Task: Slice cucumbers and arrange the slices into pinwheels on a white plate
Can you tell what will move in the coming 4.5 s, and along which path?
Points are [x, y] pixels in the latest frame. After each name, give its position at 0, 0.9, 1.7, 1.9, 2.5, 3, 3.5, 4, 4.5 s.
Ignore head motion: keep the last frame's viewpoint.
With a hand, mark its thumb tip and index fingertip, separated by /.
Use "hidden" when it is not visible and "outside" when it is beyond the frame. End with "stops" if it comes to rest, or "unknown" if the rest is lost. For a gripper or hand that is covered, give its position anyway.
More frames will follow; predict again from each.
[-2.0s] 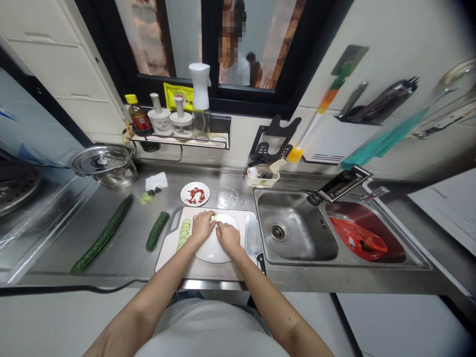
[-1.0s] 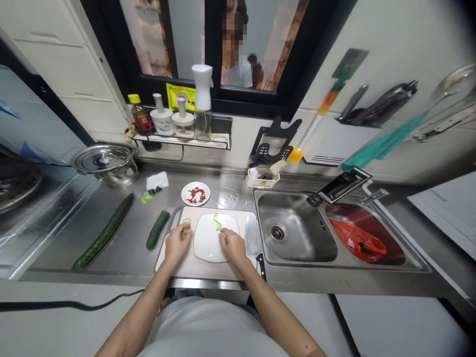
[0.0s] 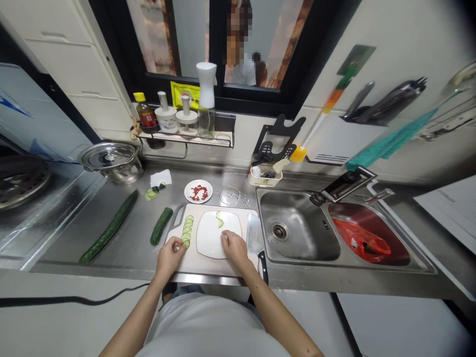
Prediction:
thin cucumber slice: [185, 244] [208, 233] [208, 230] [208, 230] [210, 230] [215, 224] [218, 217] stops
left hand: [186, 243]/[182, 244] [206, 228]/[207, 230] unknown
right hand: [224, 235]/[221, 233] [212, 230]/[210, 232] [214, 232]/[213, 235] [214, 233]/[213, 236] [215, 232]/[215, 236] [221, 225]/[221, 227] [223, 217]/[222, 218] stops

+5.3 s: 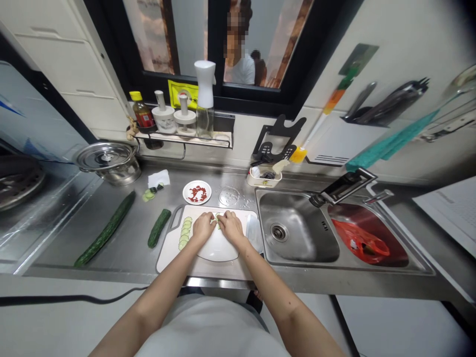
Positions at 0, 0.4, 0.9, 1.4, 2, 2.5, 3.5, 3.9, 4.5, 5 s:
thin cucumber slice: [182, 246] [182, 246] [182, 246] [182, 246] [182, 246] [182, 246] [182, 246] [182, 246] [183, 245] [198, 232]
left hand: [214, 220]/[213, 219] [215, 219]/[213, 219] [215, 219]/[213, 219] [215, 219]/[214, 219] [216, 219]/[214, 219] [217, 219]/[214, 220] [194, 222]/[195, 224] [181, 242]/[178, 242] [181, 245]/[180, 245] [198, 231]/[194, 232]
right hand: [220, 220]/[217, 218] [225, 218]/[225, 216] [223, 221]/[225, 217] [224, 220]/[225, 219] [225, 219]/[226, 218] [225, 219]/[226, 218] [231, 220]/[228, 221] [235, 228]/[231, 230] [235, 234]/[232, 235] [226, 231]/[223, 227]

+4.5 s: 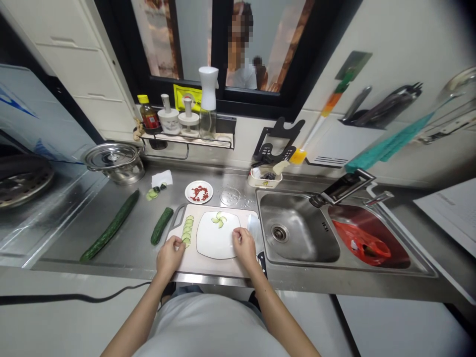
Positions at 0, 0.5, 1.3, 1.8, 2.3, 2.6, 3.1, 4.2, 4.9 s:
thin cucumber slice: [185, 243] [201, 229] [220, 220] [219, 219] [219, 219] [221, 221] [226, 230] [232, 234] [232, 233]
left hand: [183, 243]/[182, 243] [200, 228]/[196, 229] [217, 214]/[218, 214] [221, 218]/[217, 206] [222, 221]/[217, 206] [224, 223]/[219, 208] [228, 231]/[226, 220] [229, 233]/[231, 228] [230, 231]/[232, 228]
right hand: [236, 232]/[233, 233] [227, 228]/[225, 225] [227, 216]/[222, 217] [226, 222]/[220, 220] [225, 224]/[222, 227] [227, 225]/[225, 229] [233, 233]/[230, 237] [236, 240]/[235, 240] [236, 239]/[235, 238]

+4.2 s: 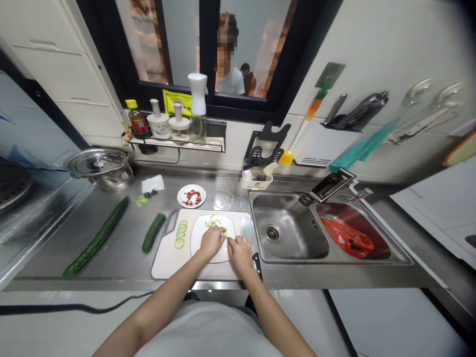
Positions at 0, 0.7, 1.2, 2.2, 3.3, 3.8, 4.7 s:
thin cucumber slice: [179, 244] [179, 244] [179, 244] [179, 244] [179, 244] [179, 241] [205, 231]
left hand: [223, 235]/[225, 231] [224, 233]/[226, 230] [224, 233]/[226, 230] [221, 232]/[223, 228] [179, 244]/[174, 242] [180, 240]/[176, 243] [205, 229]/[203, 228]
right hand: [231, 243]/[229, 242] [230, 242]/[229, 240] [229, 242]/[228, 240] [235, 239]/[233, 235] [236, 242]/[231, 241] [235, 241]/[231, 238] [209, 227]/[206, 228]

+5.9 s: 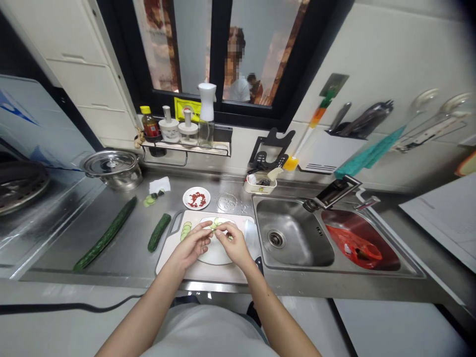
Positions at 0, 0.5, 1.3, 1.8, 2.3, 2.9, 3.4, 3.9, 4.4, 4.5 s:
thin cucumber slice: [213, 227] [213, 230] [216, 229] [216, 229] [217, 230] [224, 235] [228, 237] [229, 236] stops
left hand: [211, 230]/[211, 222] [214, 232]/[212, 221] [218, 233]/[214, 221] [216, 233]/[214, 222] [218, 234]/[215, 226] [221, 237]/[220, 234] [223, 239]/[225, 237] [223, 238]/[225, 237] [225, 242]/[231, 238] [225, 243]/[231, 240]
right hand: [218, 229]/[214, 233] [216, 233]/[215, 236] [218, 233]/[219, 238] [218, 233]/[219, 239] [219, 234]/[220, 238] [229, 234]/[230, 235] [233, 235]/[232, 236] [233, 235]/[232, 235] [240, 232]/[239, 233] [240, 235]/[240, 235]

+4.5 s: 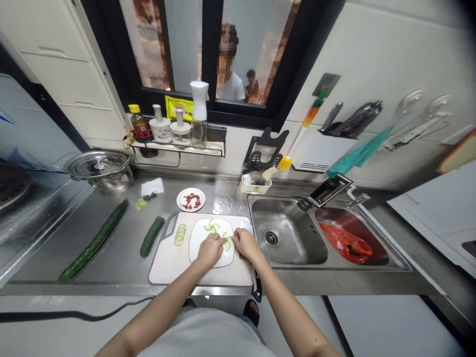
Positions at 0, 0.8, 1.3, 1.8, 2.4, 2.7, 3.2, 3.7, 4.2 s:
thin cucumber slice: [178, 241] [178, 241] [178, 241] [178, 241] [178, 241] [178, 241] [178, 241] [179, 239] [195, 237]
left hand: [220, 245]/[227, 242] [220, 246]/[227, 244] [220, 247]/[226, 244] [220, 247]/[226, 244] [210, 242]/[215, 239] [183, 238]/[184, 233] [178, 242]/[174, 238] [176, 241]/[176, 239] [193, 233]/[193, 233]
right hand: [235, 236]/[235, 237] [236, 236]/[235, 238] [236, 237]/[235, 239] [235, 237]/[235, 239] [239, 235]/[236, 236] [240, 235]/[237, 235] [237, 235]/[234, 236] [237, 233]/[233, 235] [209, 234]/[206, 230]

